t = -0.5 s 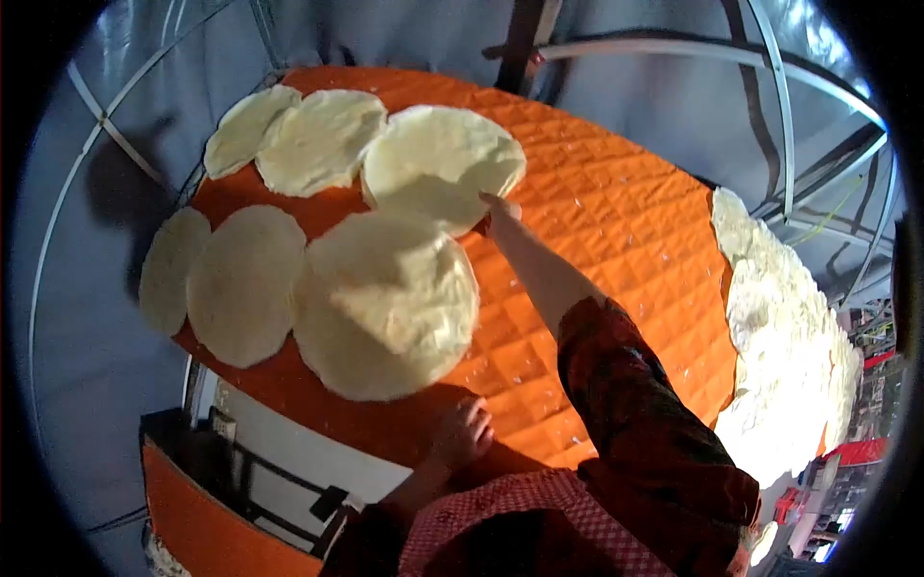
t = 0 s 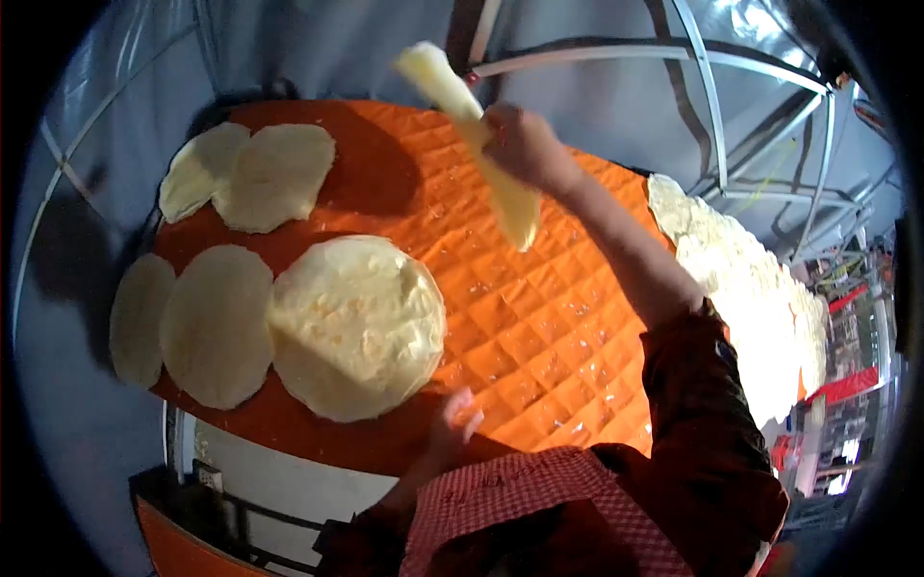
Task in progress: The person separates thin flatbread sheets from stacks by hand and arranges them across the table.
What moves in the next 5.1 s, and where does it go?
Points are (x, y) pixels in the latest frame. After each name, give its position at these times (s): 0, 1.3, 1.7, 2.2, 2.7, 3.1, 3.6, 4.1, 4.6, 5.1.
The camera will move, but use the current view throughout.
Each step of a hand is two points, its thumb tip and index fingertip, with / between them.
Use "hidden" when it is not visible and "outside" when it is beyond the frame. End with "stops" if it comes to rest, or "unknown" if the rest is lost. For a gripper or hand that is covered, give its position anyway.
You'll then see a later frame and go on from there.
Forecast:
stack of thin round flatbreads: (476, 141) (481, 331) (477, 334) (475, 361) (489, 360) (472, 353) (482, 351) (450, 359) (461, 376) (526, 371)
thin round flatbread sheet: hidden (492, 322) (506, 335) (702, 286) (694, 332) stops
thin round flatbread sheet: hidden hidden hidden hidden (470, 343) (469, 335) (470, 338) (551, 256) (635, 270) (641, 251)
left hand: (464, 408)/(464, 393) (432, 369)/(440, 354) (414, 381)/(426, 379) (413, 409)/(417, 393) (446, 398)/(444, 382) (431, 398)/(446, 383) (446, 398)/(453, 387) (416, 401)/(416, 389) (425, 442)/(418, 425) (462, 417)/(447, 397)
right hand: (491, 142)/(491, 130) (483, 382)/(479, 369) (474, 396)/(474, 383) (735, 331)/(732, 328) (547, 428)/(542, 389) (483, 404)/(480, 384) (461, 413)/(465, 391) (619, 249)/(625, 245) (688, 256)/(690, 255) (596, 409)/(595, 365)

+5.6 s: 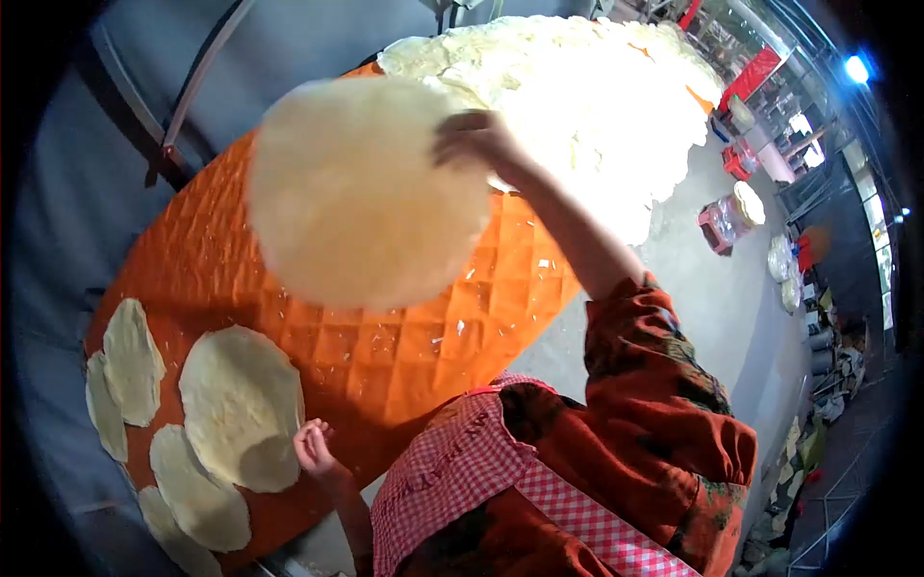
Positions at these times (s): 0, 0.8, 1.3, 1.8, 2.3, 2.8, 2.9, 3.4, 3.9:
stack of thin round flatbreads: (368, 192) (463, 201) stops
stack of browned round flatbreads: (241, 407) (241, 407) (239, 416) (208, 441) (253, 432) (258, 424) (258, 423) (260, 421) (262, 416)
left hand: (313, 430)/(311, 424) (371, 462)/(362, 457) (275, 518)/(273, 513) (203, 531)/(200, 498) (239, 496)/(240, 473) (251, 488)/(245, 472) (251, 487)/(247, 472) (240, 487)/(244, 468) (254, 479)/(249, 465)
right hand: (448, 136)/(438, 134) (289, 417)/(295, 417) (271, 432)/(276, 424) (220, 524)/(203, 499) (273, 495)/(263, 472) (274, 490)/(265, 466) (270, 488)/(262, 467) (256, 486)/(250, 464) (261, 500)/(258, 476)

